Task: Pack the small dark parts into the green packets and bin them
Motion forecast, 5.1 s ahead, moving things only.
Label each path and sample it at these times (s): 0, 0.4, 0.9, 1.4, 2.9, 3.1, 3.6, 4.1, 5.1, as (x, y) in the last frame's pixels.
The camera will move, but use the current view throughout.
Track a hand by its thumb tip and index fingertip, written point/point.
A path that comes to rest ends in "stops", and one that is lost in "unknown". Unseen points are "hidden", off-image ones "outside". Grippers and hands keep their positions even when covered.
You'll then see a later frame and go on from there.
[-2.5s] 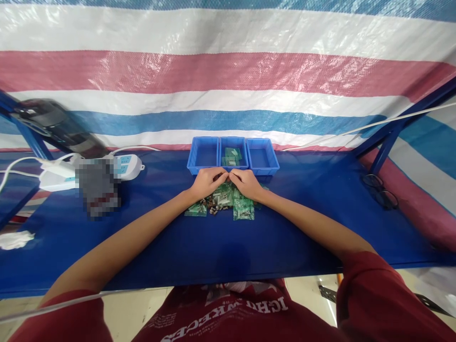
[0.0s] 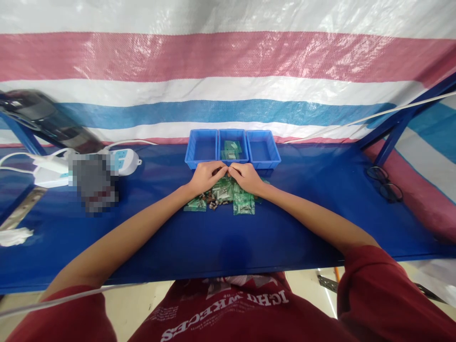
left hand: (228, 169)/(227, 174) (228, 169)/(227, 174) (228, 169)/(227, 174) (228, 168)/(227, 174) (225, 167)/(227, 163) (225, 167)/(227, 163) (226, 168)/(227, 164) (223, 166)/(220, 175) (226, 168)/(217, 178)

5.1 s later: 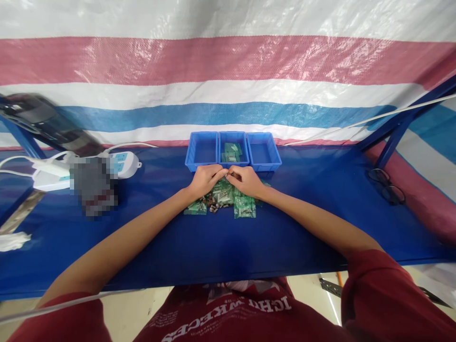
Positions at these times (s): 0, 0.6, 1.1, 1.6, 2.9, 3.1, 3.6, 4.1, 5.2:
left hand: (227, 171)/(218, 181) (228, 171)/(221, 180) (225, 172)/(225, 174) (224, 170)/(227, 168) stops

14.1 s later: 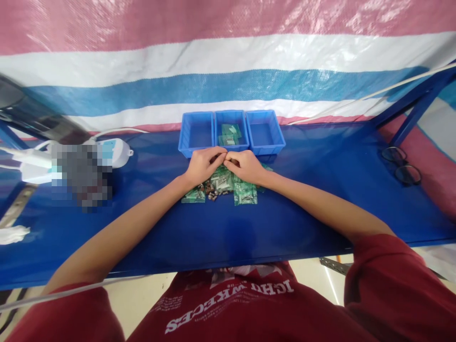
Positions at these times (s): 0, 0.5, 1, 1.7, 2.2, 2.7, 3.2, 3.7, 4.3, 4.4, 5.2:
small dark part: (226, 155) (226, 154) (225, 154) (222, 154) (223, 154) (222, 154) (225, 153) (226, 154) (222, 150) (220, 150) (214, 128)
left hand: (225, 156)/(227, 156) (224, 155)/(227, 153) (222, 154)/(225, 152) (220, 154)/(224, 151) (220, 154)/(224, 152) (220, 154)/(224, 152) (220, 154)/(223, 151) (225, 159)/(225, 153) (219, 155)/(219, 148) (219, 154)/(218, 149) (219, 131)/(220, 129)
right hand: (226, 162)/(231, 168) (226, 160)/(228, 167) (224, 164)/(228, 167) (223, 159)/(226, 164) (225, 159)/(226, 162) (224, 159)/(223, 159) (228, 153)/(229, 154) (229, 152)/(231, 152) (226, 155)/(225, 159) stops

